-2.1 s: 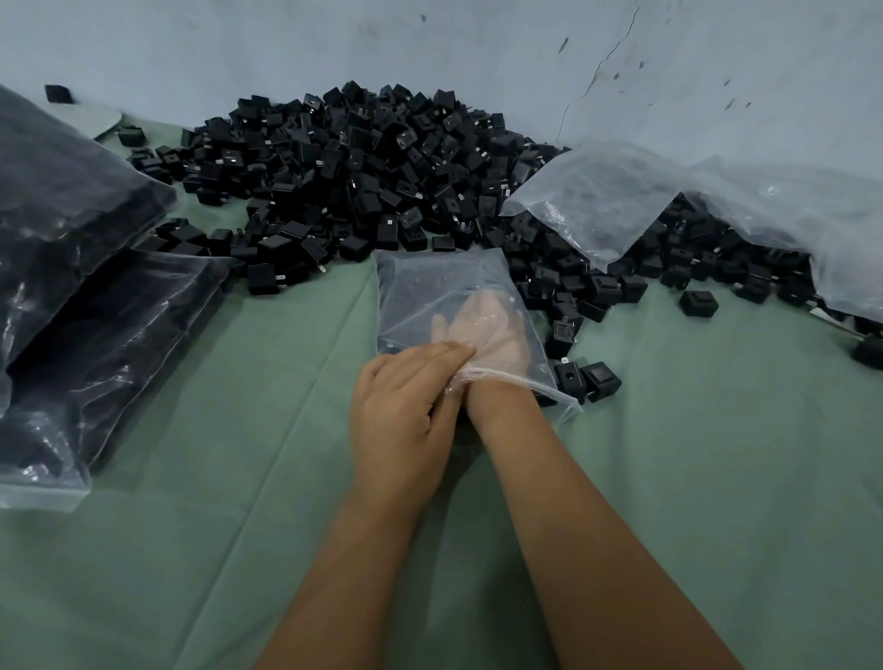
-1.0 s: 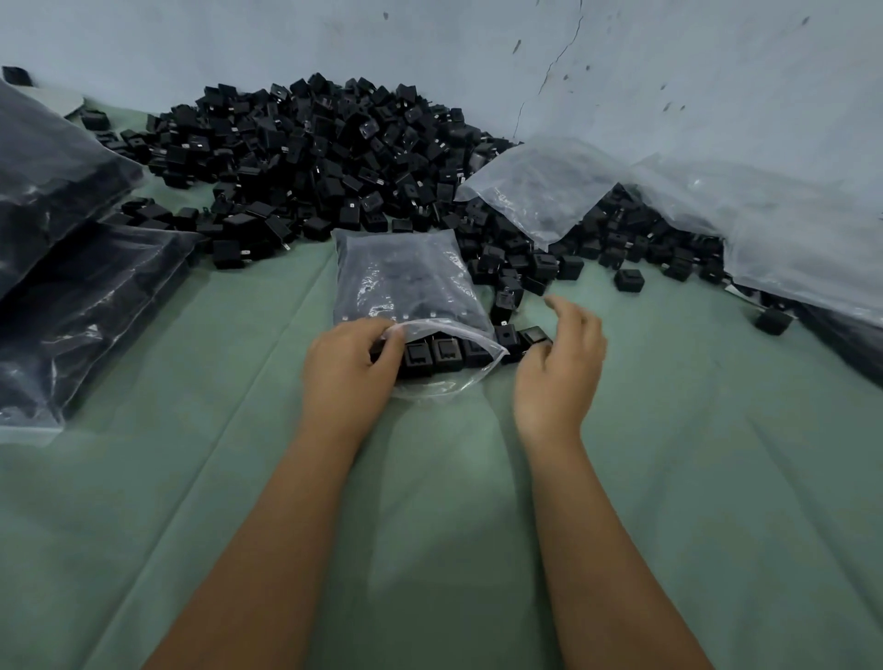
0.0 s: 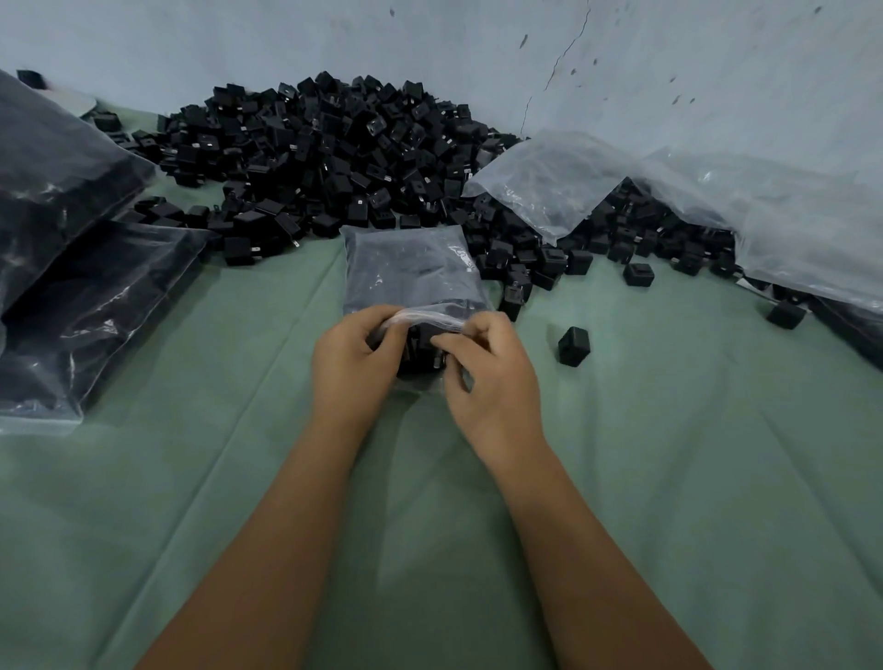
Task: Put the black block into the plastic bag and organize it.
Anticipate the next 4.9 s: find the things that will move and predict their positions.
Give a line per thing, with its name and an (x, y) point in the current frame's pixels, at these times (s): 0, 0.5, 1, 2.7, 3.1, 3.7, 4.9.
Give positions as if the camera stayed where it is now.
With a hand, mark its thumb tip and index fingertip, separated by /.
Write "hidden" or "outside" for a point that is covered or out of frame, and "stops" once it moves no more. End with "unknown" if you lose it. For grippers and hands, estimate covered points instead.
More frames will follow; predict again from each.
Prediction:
black plug block: (574, 345) (574, 345) (574, 345) (574, 345) (574, 345) (574, 345) (418, 350)
left hand: (401, 319)/(416, 314) (410, 327)/(420, 313) (407, 322)/(419, 308) (412, 316)/(422, 308) (405, 322)/(417, 306) (397, 348)/(403, 321) (383, 318)/(400, 320)

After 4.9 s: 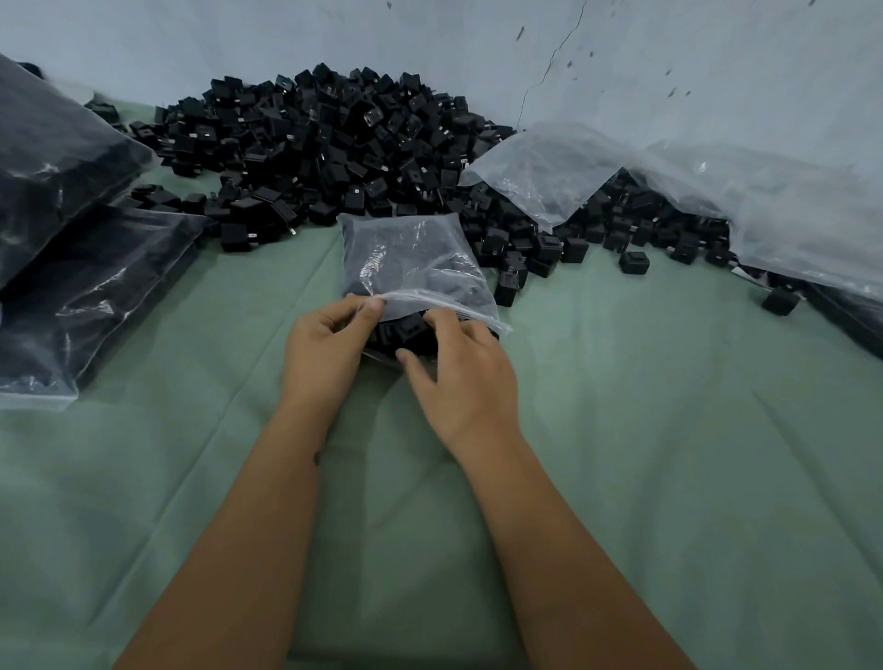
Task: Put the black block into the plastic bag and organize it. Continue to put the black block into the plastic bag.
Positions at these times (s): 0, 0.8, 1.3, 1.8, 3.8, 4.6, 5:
black plug block: (506, 287) (506, 287) (506, 287) (506, 287) hidden (462, 304) (423, 334)
left hand: (378, 299)/(395, 301) (383, 305)/(402, 292) (385, 303)/(394, 273) (389, 295)/(389, 260) (374, 296)/(395, 292) stops
right hand: (401, 348)/(425, 322) (391, 354)/(386, 335) (386, 360)/(396, 304) (388, 314)/(382, 318) (478, 288)/(464, 279) (453, 303)/(486, 255) (405, 338)/(423, 316)

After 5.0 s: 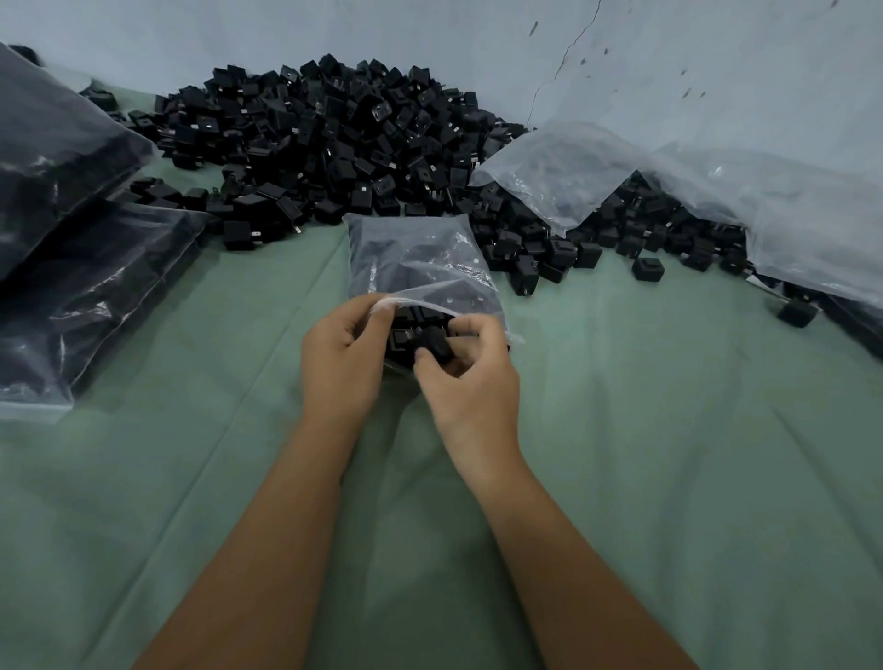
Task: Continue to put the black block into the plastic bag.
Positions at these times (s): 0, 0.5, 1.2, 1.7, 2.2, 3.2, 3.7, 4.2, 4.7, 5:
black plug block: (436, 344) (427, 319) (409, 320) (418, 320) (422, 333) (439, 344) (429, 326) hidden hidden hidden
left hand: (381, 305)/(405, 302) (387, 302)/(410, 297) (384, 304)/(407, 297) (383, 304)/(408, 302) (383, 304)/(409, 303) (387, 305)/(409, 307) (403, 337)/(418, 309) (401, 315)/(412, 293) stops
right hand: (417, 348)/(437, 326) (451, 347)/(438, 312) (432, 368)/(427, 317) (415, 374)/(400, 328) (441, 357)/(443, 325) (419, 341)/(440, 329) (442, 344)/(434, 311) (422, 372)/(413, 328) (391, 320)/(392, 332) (372, 281)/(379, 241)

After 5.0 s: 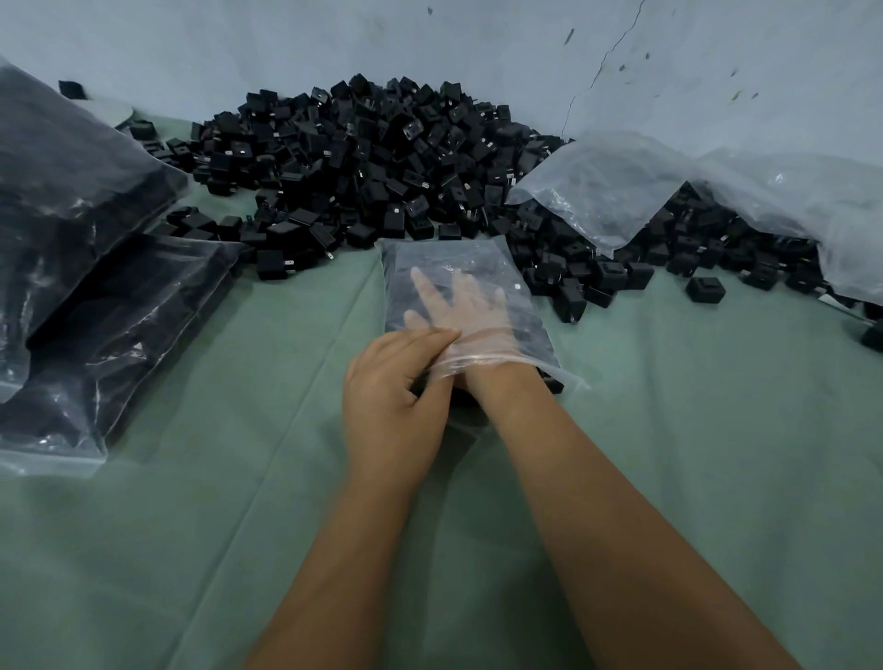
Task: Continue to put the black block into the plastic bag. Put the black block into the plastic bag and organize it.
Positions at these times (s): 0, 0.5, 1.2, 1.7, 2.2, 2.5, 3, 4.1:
black plug block: (570, 301) (570, 301) (564, 306) (604, 339) (478, 389) (474, 368) hidden hidden
left hand: (445, 360)/(453, 329) (445, 362)/(456, 329) (441, 339)/(457, 343) (444, 341)/(459, 341) (460, 348)/(464, 330) (448, 340)/(454, 323) (460, 353)/(459, 332) (458, 351)/(465, 336)
right hand: (408, 311)/(415, 267) (426, 307)/(439, 317) (572, 292)/(551, 287) (582, 331)/(628, 345) (468, 412)/(496, 381) (472, 394)/(493, 356) (489, 406)/(475, 372) (469, 414)/(465, 369)

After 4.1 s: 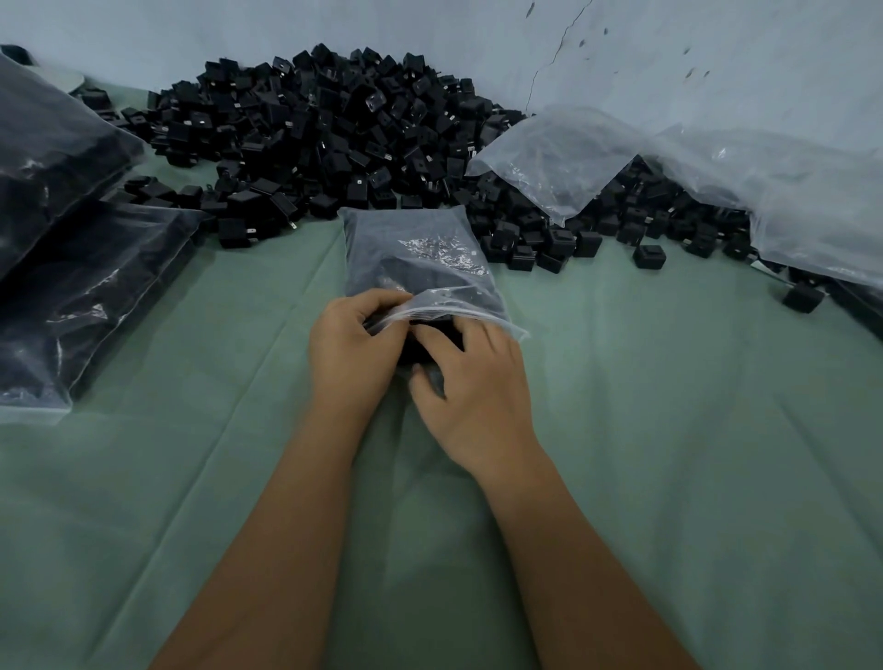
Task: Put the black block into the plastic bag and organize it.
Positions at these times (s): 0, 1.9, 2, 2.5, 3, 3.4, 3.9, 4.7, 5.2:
black plug block: (521, 257) (521, 257) (521, 257) (546, 264) (569, 270) (497, 322) (444, 330) (439, 327) (441, 321)
right hand: (420, 364)/(418, 325) (426, 334)/(410, 319) (454, 317)/(440, 310) (496, 258)/(485, 221) (554, 277)/(570, 246) (474, 324)/(503, 287) (444, 360)/(454, 318) (450, 340)/(443, 303) (441, 346)/(430, 319)

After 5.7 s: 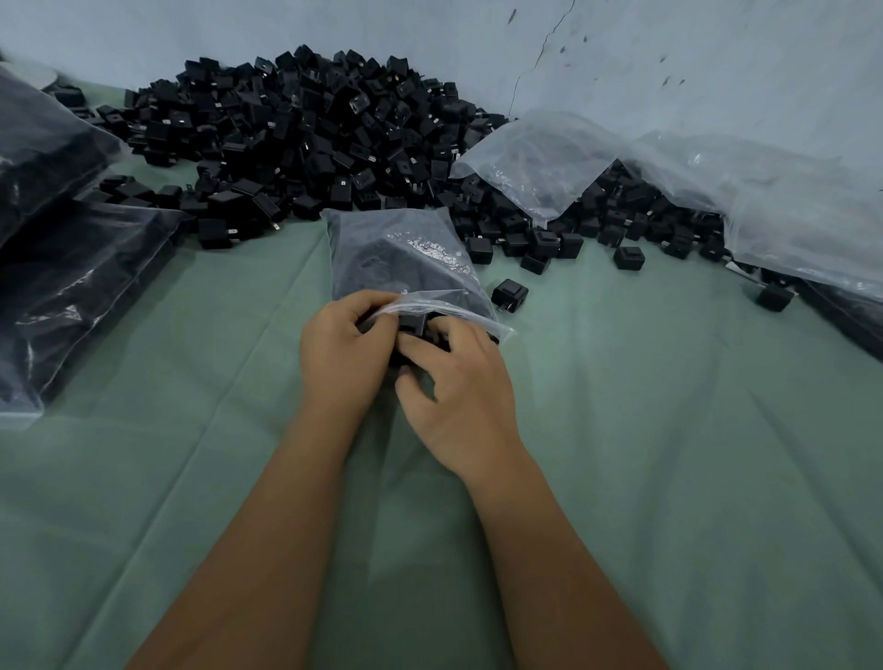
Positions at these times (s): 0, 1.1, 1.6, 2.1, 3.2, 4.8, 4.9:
left hand: (391, 306)/(409, 296) (393, 307)/(404, 281) (404, 304)/(410, 287) (385, 300)/(397, 275) (373, 306)/(389, 296) (371, 295)/(378, 283) (371, 295)/(378, 282)
right hand: (408, 366)/(395, 339) (393, 337)/(402, 299) unknown

